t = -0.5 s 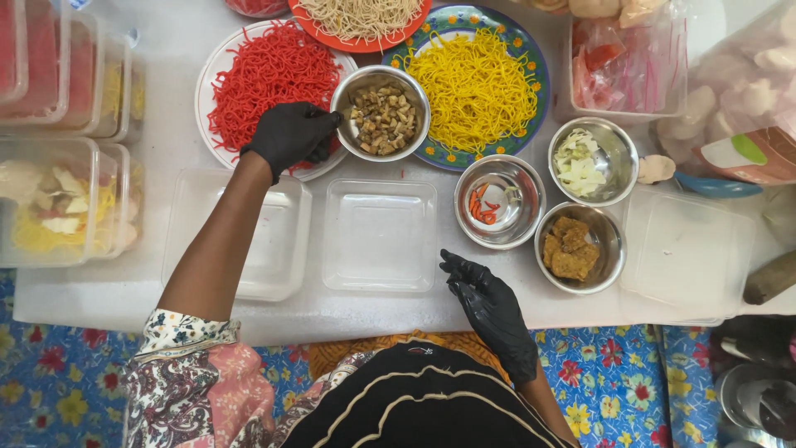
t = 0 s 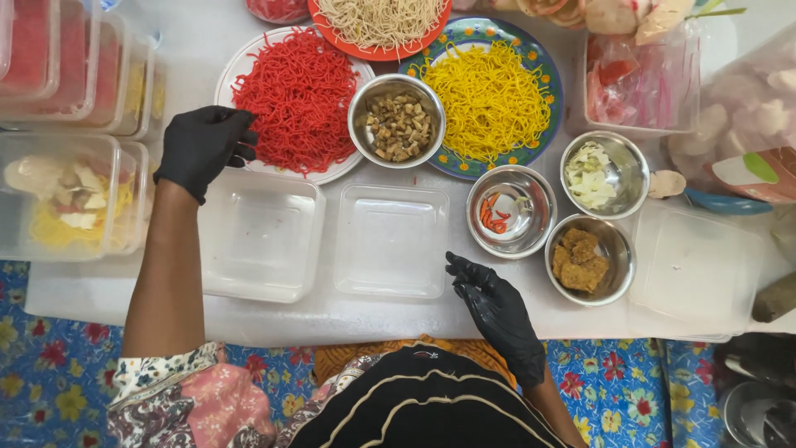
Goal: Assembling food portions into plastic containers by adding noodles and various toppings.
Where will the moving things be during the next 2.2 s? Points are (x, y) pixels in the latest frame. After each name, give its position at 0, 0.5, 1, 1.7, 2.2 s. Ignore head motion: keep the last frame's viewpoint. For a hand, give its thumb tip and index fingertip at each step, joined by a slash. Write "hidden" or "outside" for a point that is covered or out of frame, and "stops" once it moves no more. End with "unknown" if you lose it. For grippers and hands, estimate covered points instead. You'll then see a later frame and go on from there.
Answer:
left hand: (252, 117)/(250, 120) (269, 156)/(254, 162) (223, 113)/(209, 108) (239, 108)/(223, 104) (224, 109)/(207, 106)
right hand: (454, 284)/(456, 257) (472, 214)/(474, 189) (435, 129)/(447, 101) (423, 120)/(434, 115) (425, 115)/(437, 123)

